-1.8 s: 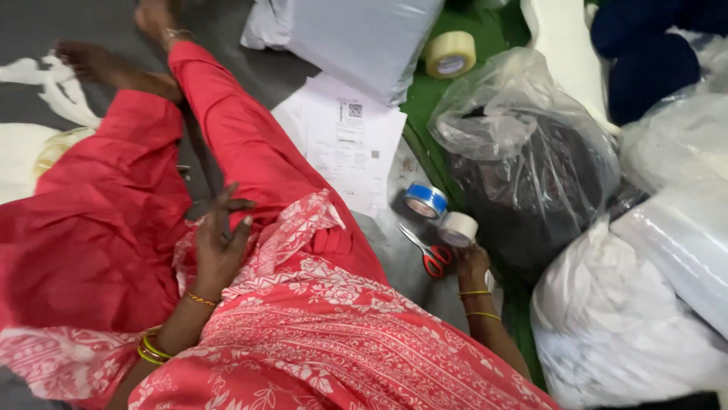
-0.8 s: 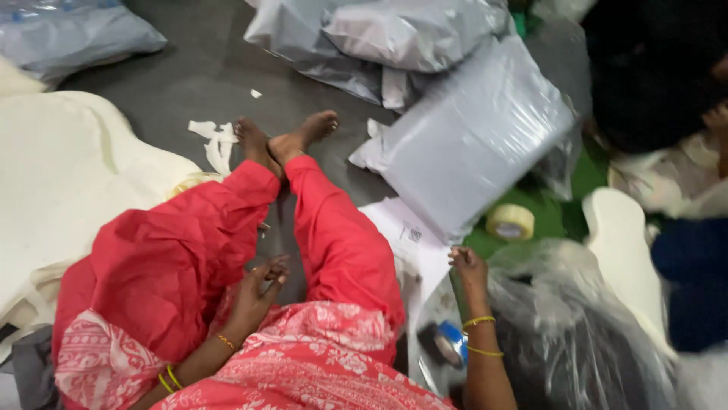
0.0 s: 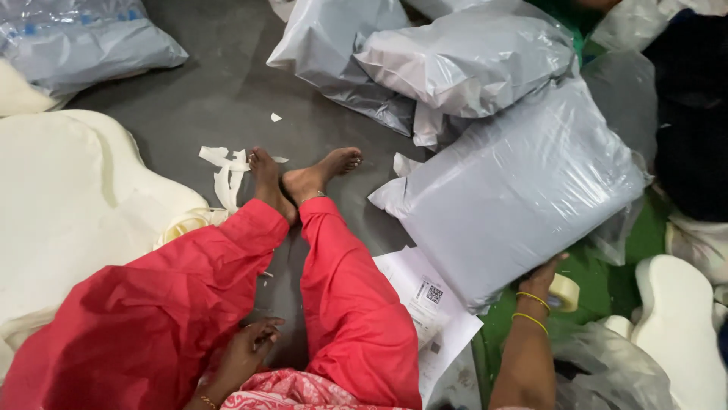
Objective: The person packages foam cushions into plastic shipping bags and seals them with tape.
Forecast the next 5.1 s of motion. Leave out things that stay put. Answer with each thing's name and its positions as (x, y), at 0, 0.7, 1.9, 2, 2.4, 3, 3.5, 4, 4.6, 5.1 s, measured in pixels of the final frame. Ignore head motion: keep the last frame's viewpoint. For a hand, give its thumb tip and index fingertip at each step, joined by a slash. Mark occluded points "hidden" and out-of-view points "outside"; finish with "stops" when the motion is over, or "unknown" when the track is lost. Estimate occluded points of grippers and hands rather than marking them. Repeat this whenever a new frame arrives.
gray plastic shipping bag with black cushion inside: (518, 191) (439, 185) (335, 234) (310, 232) (283, 250) (254, 284) (233, 291) (243, 286) (240, 286) (241, 270)
left hand: (275, 337)/(280, 324) (255, 303)/(257, 285) (246, 276)/(228, 248) (221, 273)/(206, 242) (214, 251)/(212, 246) (179, 322)/(157, 331) (312, 306)/(339, 285) (310, 302)/(326, 291) (308, 311)/(315, 306) (315, 342)/(313, 322)
right hand: (569, 252)/(546, 235) (488, 185)/(519, 181) (296, 311)/(303, 269) (270, 343)/(270, 302) (351, 319)/(391, 278) (378, 300)/(368, 280) (354, 311)/(350, 307) (325, 330)/(329, 317) (328, 327)/(328, 327) (330, 328)/(328, 326)

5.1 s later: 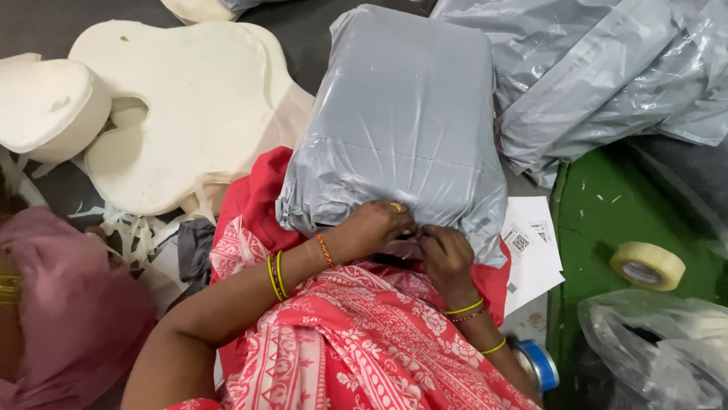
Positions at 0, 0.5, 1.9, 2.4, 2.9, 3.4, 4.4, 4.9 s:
gray plastic shipping bag with black cushion inside: (398, 128) (398, 130) (408, 123) (418, 137) (404, 141) (406, 134) (395, 144) (399, 129)
blue printed tape roll: (537, 367) (537, 367) (537, 367) (537, 367) (537, 367) (537, 367) (527, 337) (573, 262)
left hand: (409, 250)/(408, 234) (381, 217)/(382, 210) (387, 218)/(398, 210) (380, 221)/(405, 213) (376, 217)/(403, 210) (383, 219)/(411, 210) (378, 212)/(402, 207) (443, 268)/(455, 232)
right hand: (423, 242)/(423, 239) (420, 217)/(427, 215) (421, 214)/(427, 211) (454, 230)/(456, 219) (550, 378)/(549, 366) (537, 375)/(536, 373) (544, 363)/(545, 358) (594, 324)/(586, 320)

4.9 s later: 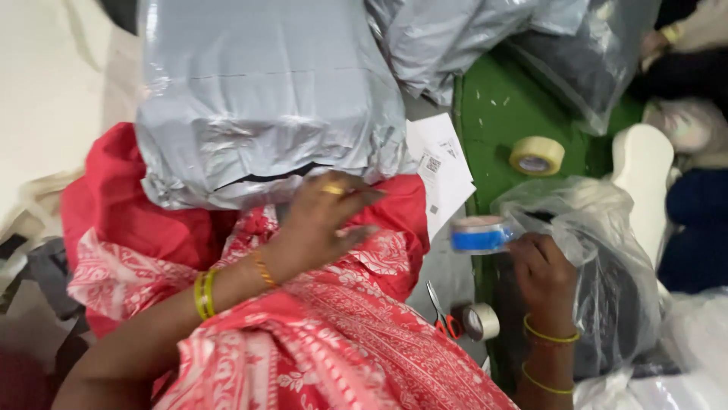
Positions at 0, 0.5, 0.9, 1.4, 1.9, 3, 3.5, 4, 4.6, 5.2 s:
gray plastic shipping bag with black cushion inside: (271, 97) (271, 97) (271, 97) (271, 97) (271, 97) (271, 97) (271, 97) (287, 76) stops
blue printed tape roll: (480, 235) (397, 276) (368, 298) (368, 254) (334, 252) (292, 225) (318, 247) (318, 259) stops
left hand: (371, 232)/(376, 193) (403, 254)/(411, 225) (393, 271)/(420, 249) (397, 244)/(391, 227) (337, 286)/(349, 213) (319, 254)/(326, 198) (326, 243)/(322, 215) (322, 163)/(330, 141) (327, 179)/(337, 164) (348, 172)/(370, 148)
right hand: (518, 249)/(511, 247) (437, 230)/(442, 230) (426, 237)/(455, 224) (405, 234)/(407, 210) (507, 132)/(504, 140) (371, 228)/(369, 221) (338, 256)/(317, 250) (347, 272)/(334, 271) (351, 271)/(337, 268) (350, 277)/(338, 280)

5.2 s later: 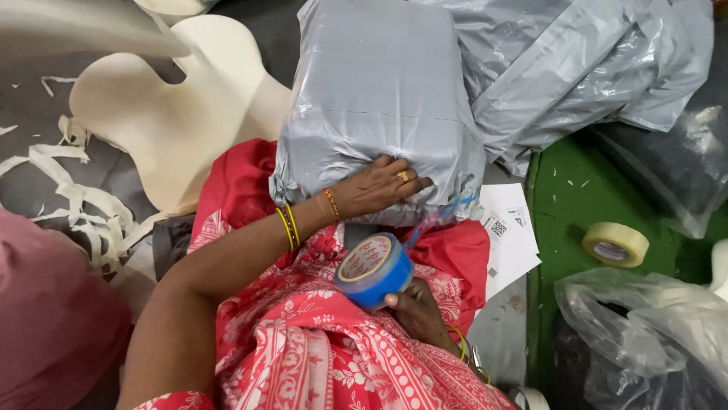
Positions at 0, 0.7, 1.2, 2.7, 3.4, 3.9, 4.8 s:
gray plastic shipping bag with black cushion inside: (379, 112) (381, 111) (385, 118) (389, 120) (392, 119) (388, 120) (381, 113)
blue printed tape roll: (373, 271) (372, 273) (368, 272) (352, 259) (344, 251) (358, 254) (359, 251)
left hand: (405, 199)/(429, 181) (412, 203)/(423, 195) (407, 228)/(408, 218) (391, 214)/(413, 208) (396, 218)/(415, 206) (394, 205)/(413, 199) (397, 202)/(408, 185)
right hand: (391, 297)/(379, 297) (390, 301)/(376, 295) (385, 301)/(372, 296) (365, 271)/(355, 278) (351, 265)/(345, 270) (367, 272)/(364, 265) (393, 232)/(408, 198)

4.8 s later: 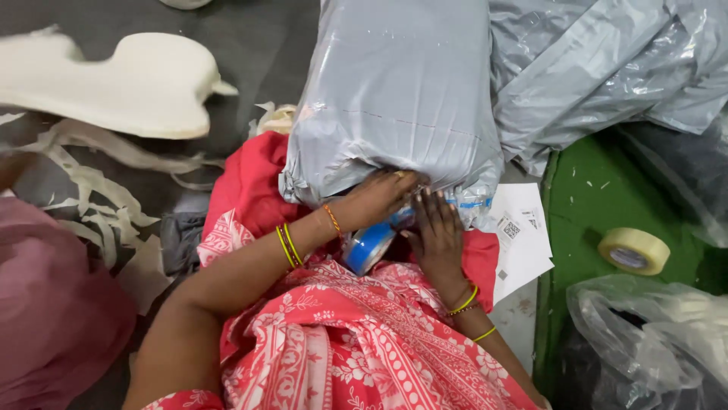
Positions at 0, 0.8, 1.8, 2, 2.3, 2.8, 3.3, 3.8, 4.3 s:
gray plastic shipping bag with black cushion inside: (396, 108) (381, 112) (379, 113) (383, 113) (390, 115) (394, 121) (393, 124) (394, 122) (390, 115)
blue printed tape roll: (369, 247) (374, 246) (372, 259) (373, 259) (374, 261) (374, 266) (373, 270) (359, 248) (369, 256)
left hand: (409, 199)/(420, 182) (374, 258)/(371, 217) (358, 177)/(362, 163) (360, 181)/(366, 167) (358, 208)/(366, 200) (356, 218)/(368, 213) (361, 212)/(367, 210) (363, 212)/(367, 208) (373, 198)/(380, 192)
right hand: (403, 229)/(419, 195) (410, 218)/(403, 193) (384, 271)/(373, 268) (385, 273)/(375, 268) (385, 276)/(377, 277) (385, 286)/(375, 278) (387, 304)/(376, 293) (366, 268)/(357, 264) (377, 288)/(368, 277)

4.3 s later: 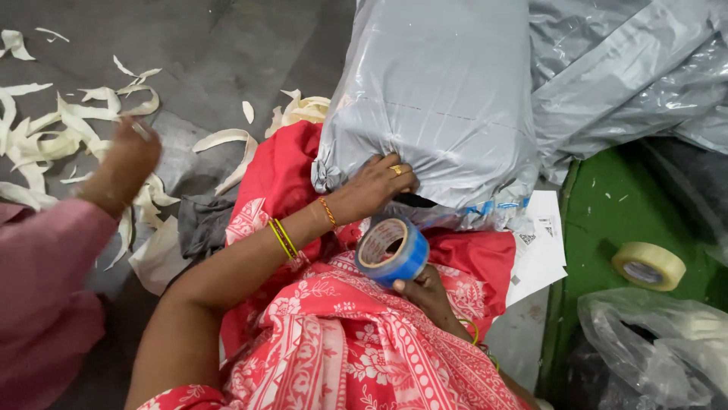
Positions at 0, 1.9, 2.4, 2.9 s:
gray plastic shipping bag with black cushion inside: (430, 114) (454, 160) (475, 242) (466, 251)
blue printed tape roll: (391, 252) (533, 294) (589, 316) (557, 331)
left hand: (403, 195)/(411, 189) (594, 126)/(587, 133) (454, 131)/(456, 125) (489, 235)/(482, 236)
right hand: (397, 284)/(387, 272) (569, 384)/(541, 349) (658, 390)/(581, 359) (615, 403)/(536, 364)

